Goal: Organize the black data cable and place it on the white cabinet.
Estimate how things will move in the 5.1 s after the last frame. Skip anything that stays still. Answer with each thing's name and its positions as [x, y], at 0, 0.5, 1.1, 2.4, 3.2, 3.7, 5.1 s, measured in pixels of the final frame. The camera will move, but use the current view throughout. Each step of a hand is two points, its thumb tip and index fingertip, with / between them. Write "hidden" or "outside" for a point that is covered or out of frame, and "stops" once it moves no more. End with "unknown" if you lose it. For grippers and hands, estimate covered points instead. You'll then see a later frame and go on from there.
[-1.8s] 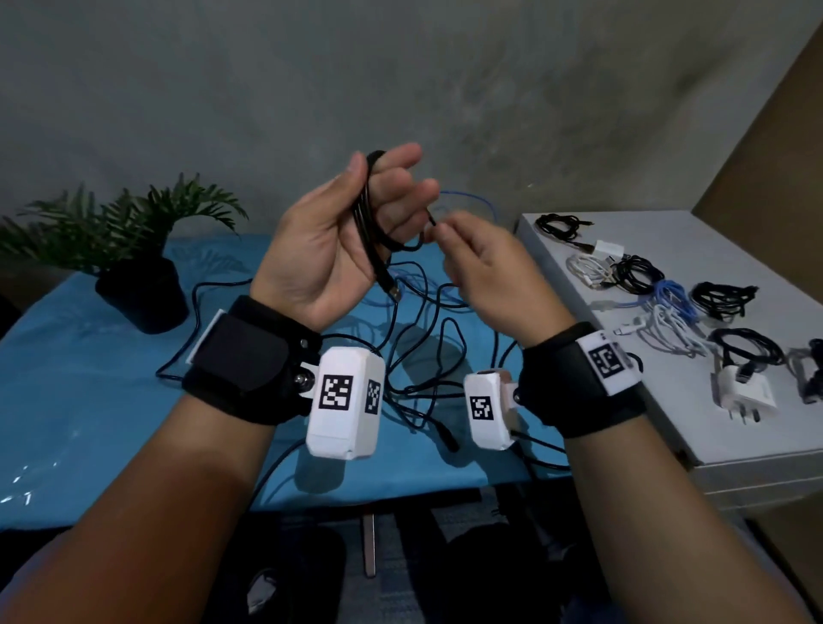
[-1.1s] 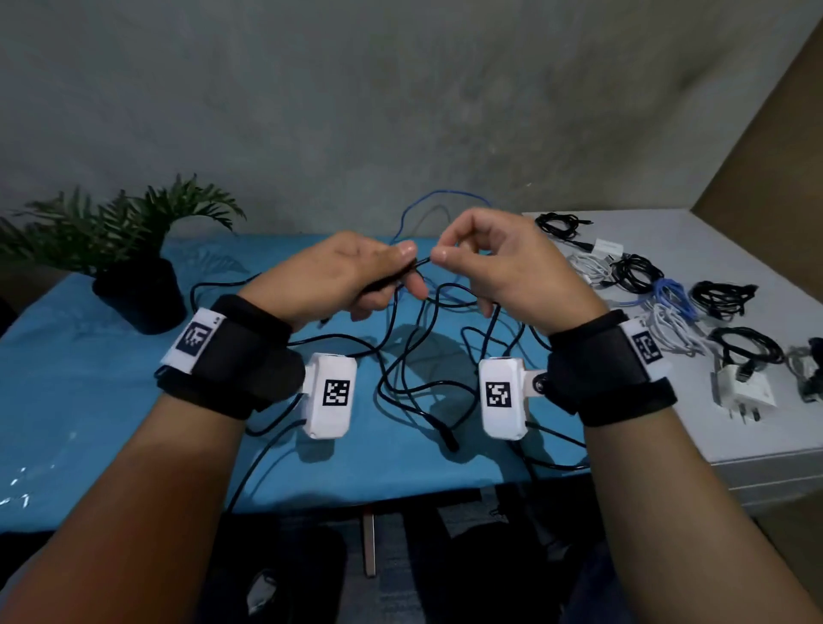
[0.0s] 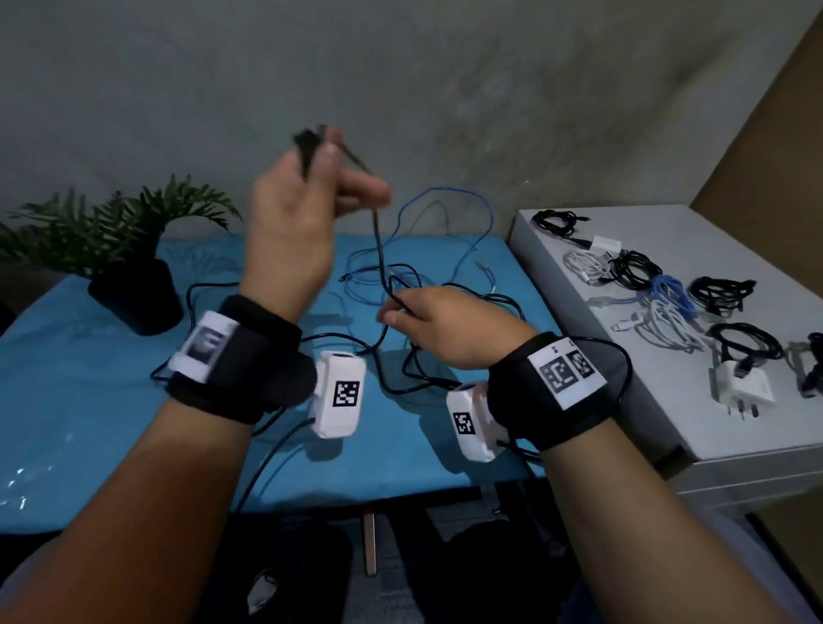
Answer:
thin black USB cable: [312, 148] [332, 226] [398, 236] [391, 251] [399, 266] [415, 279] [433, 293]
left hand: [324, 147]/[358, 162] [343, 183]/[364, 200] [375, 175]/[421, 196] [377, 214]/[380, 251] [397, 193]/[419, 254] [404, 209]/[371, 263] [421, 231]/[424, 257]
right hand: [386, 312]/[388, 322] [426, 289]/[432, 300] [418, 247]/[416, 192] [439, 248]/[457, 261] [425, 215]/[422, 252] [433, 223]/[423, 260] [424, 244]/[426, 265]

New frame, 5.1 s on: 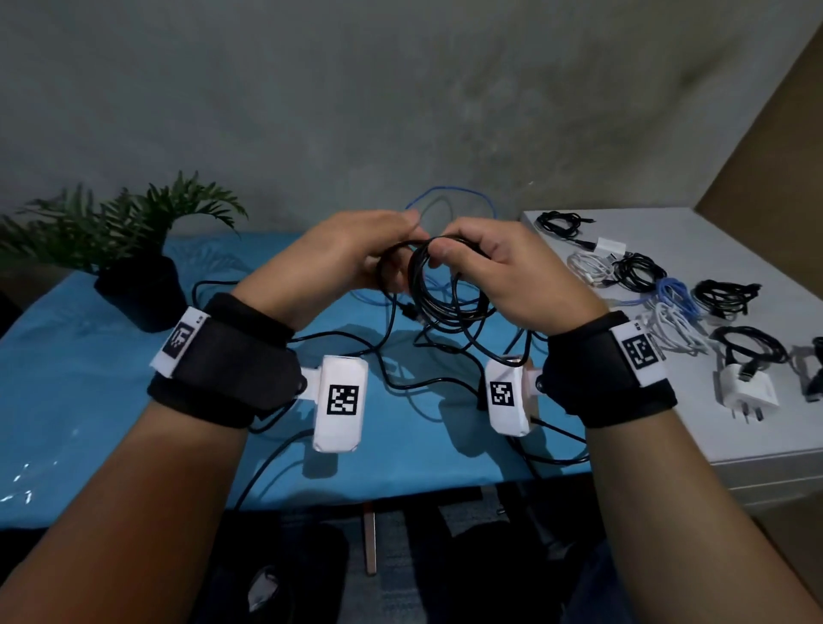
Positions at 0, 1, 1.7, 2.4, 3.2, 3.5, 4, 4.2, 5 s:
thin black USB cable: [440, 293] [450, 250] [343, 201] [393, 233] [386, 241] [370, 220] [403, 266] [424, 243] [291, 181]
left hand: [430, 231]/[432, 257] [409, 189]/[410, 225] [298, 150]/[303, 177] [374, 192]/[375, 223] [380, 188]/[416, 184] [371, 190]/[387, 166] [424, 232]/[437, 276] [399, 200]/[402, 234] [265, 134]/[245, 142]
right hand: [431, 244]/[433, 265] [461, 210]/[447, 223] [483, 246]/[480, 269] [434, 221]/[437, 171] [427, 236]/[424, 293] [407, 284]/[379, 252] [472, 215]/[481, 203] [465, 192]/[471, 212] [432, 229]/[421, 248]

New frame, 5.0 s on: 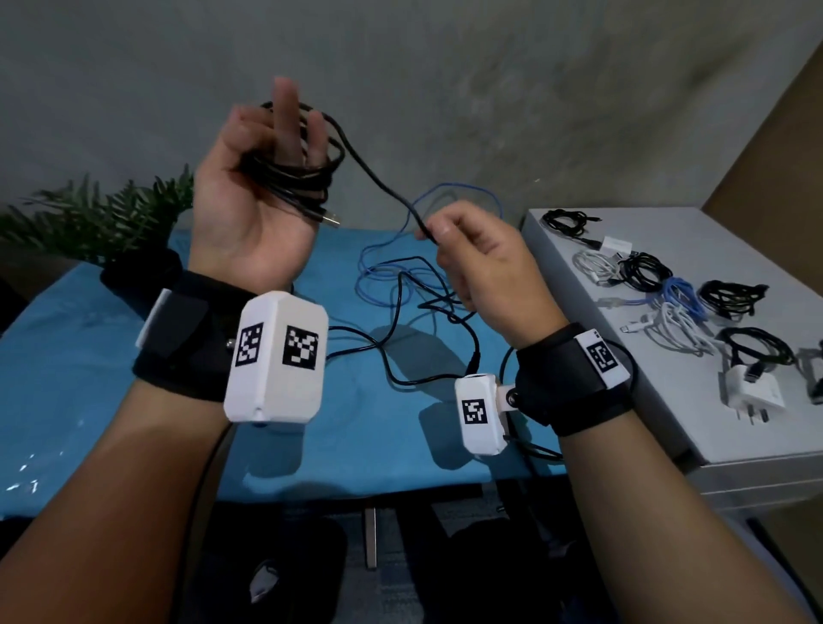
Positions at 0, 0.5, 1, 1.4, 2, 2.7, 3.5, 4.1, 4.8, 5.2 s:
thin black USB cable: [298, 174] [390, 184] [398, 277] [433, 275] [323, 180] [428, 272] [379, 218] [423, 260] [431, 262] [425, 254]
left hand: [273, 126]/[253, 134] [410, 189]/[411, 226] [426, 232]/[431, 262] [431, 197]/[423, 244] [283, 114]/[314, 100] [427, 236]/[430, 276] [365, 175]/[392, 191] [411, 182]/[419, 254] [436, 170]/[439, 223] [441, 205]/[417, 249]
right hand: [439, 225]/[427, 243] [420, 292]/[411, 301] [436, 251]/[450, 251] [432, 215]/[431, 232] [427, 250]/[415, 279] [448, 231]/[456, 225] [479, 200]/[463, 211] [449, 181]/[431, 162] [454, 180]/[427, 167] [461, 182]/[434, 176]

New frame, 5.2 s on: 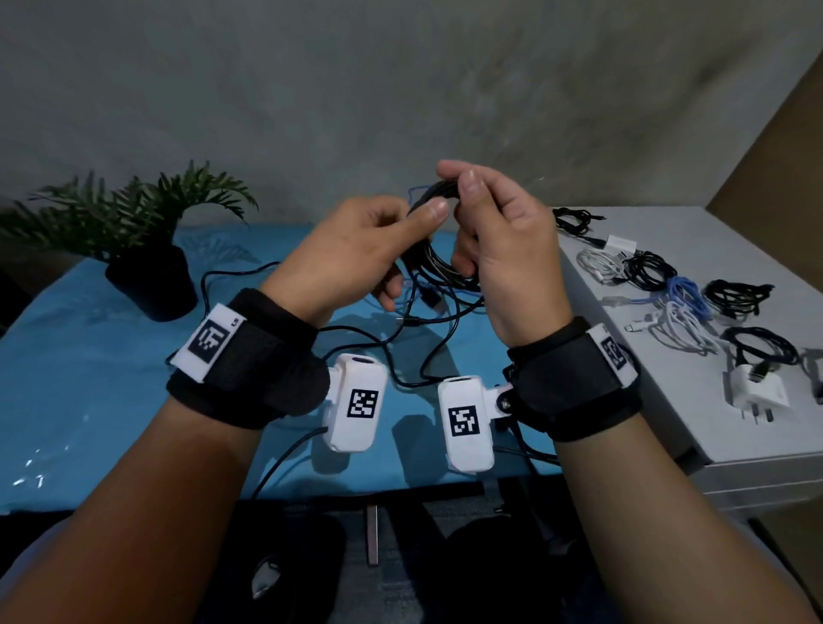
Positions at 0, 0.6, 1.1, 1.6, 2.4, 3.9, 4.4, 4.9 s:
thin black USB cable: [431, 251] [440, 251] [435, 252] [413, 278] [429, 274] [424, 230] [438, 236] [436, 231]
left hand: [448, 202]/[423, 247] [432, 219]/[424, 213] [454, 247]/[440, 223] [384, 236]/[394, 214] [425, 234]/[422, 258] [390, 192]/[388, 212] [410, 196]/[419, 219] [403, 197]/[396, 217]
right hand: [468, 179]/[441, 174] [470, 191]/[440, 188] [457, 198]/[427, 196] [418, 220]/[391, 212] [441, 210]/[410, 210] [460, 270]/[453, 281] [469, 232]/[458, 239] [412, 236]/[408, 264]

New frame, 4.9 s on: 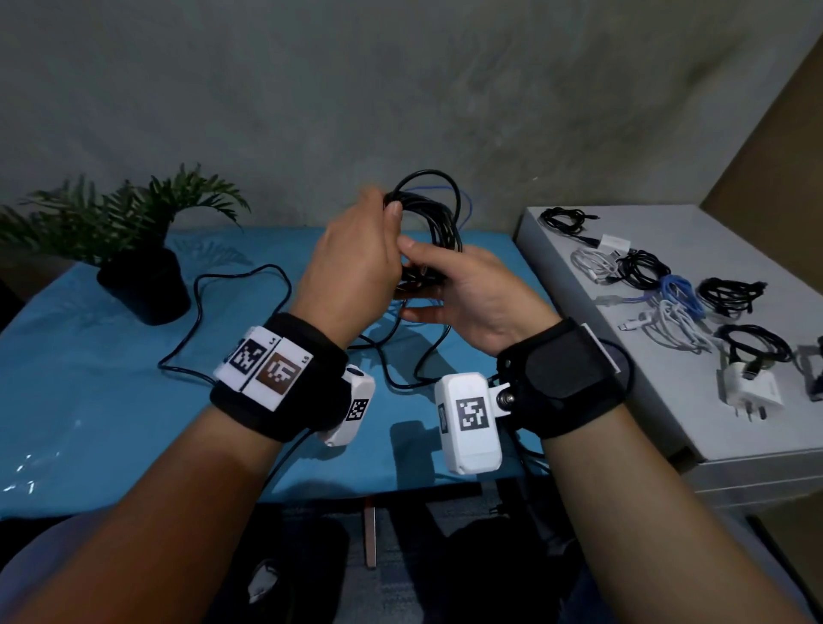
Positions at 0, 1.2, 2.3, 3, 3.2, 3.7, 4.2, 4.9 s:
thin black USB cable: [427, 232] [417, 215] [638, 161] [634, 221] [628, 226] stops
thick black cable: [381, 349] [381, 349] [381, 349] [381, 349] [381, 349] [381, 349] [421, 327] [395, 302]
left hand: [393, 198]/[387, 218] [386, 209]/[391, 225] [441, 370]/[433, 365] [437, 361]/[435, 359] [441, 364]/[436, 362] [455, 363]/[430, 366] [424, 355]/[407, 362] [403, 269]/[408, 293]
right hand: [402, 237]/[398, 265] [450, 232]/[433, 227] [649, 176]/[642, 177] [629, 216]/[640, 236] [644, 218]/[655, 221] [605, 168]/[608, 181] [427, 309]/[445, 323] [429, 272]/[424, 290]

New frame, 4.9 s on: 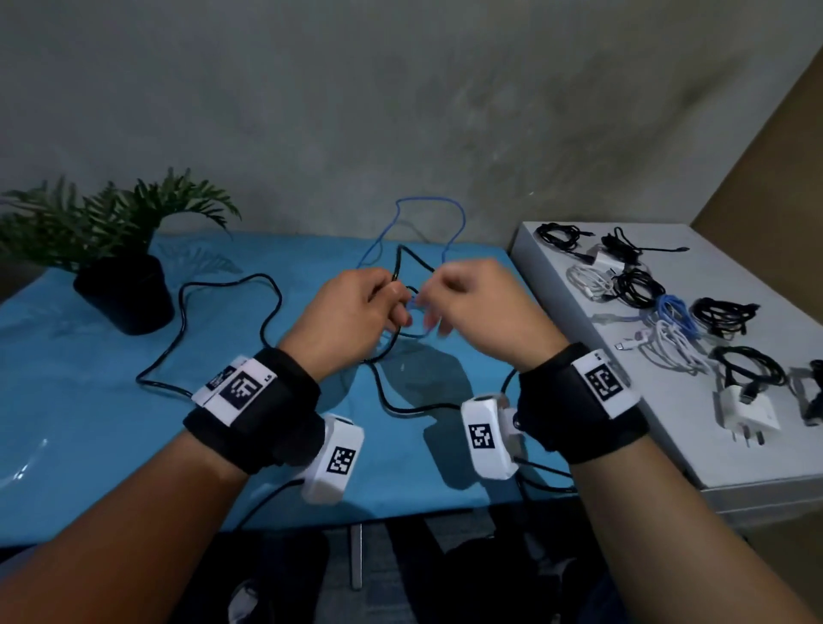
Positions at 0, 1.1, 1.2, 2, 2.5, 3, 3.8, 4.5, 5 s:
thick black cable: [392, 322] [395, 312] [404, 300] [418, 308] [362, 235] [400, 293] [362, 235] [419, 289] [435, 247]
left hand: [399, 284]/[404, 309] [414, 250]/[412, 290] [426, 253]/[415, 307] [397, 212]/[420, 247] [343, 162]/[393, 164] [413, 261]/[429, 283] [356, 160]/[411, 162] [457, 264]/[453, 315] [417, 191]/[454, 248]
right hand: [426, 289]/[421, 307] [417, 311]/[410, 321] [439, 289]/[429, 296] [431, 230]/[404, 218] [420, 259]/[398, 256] [450, 261]/[461, 290] [408, 255]/[383, 260] [458, 250]/[454, 291] [459, 180]/[461, 191]

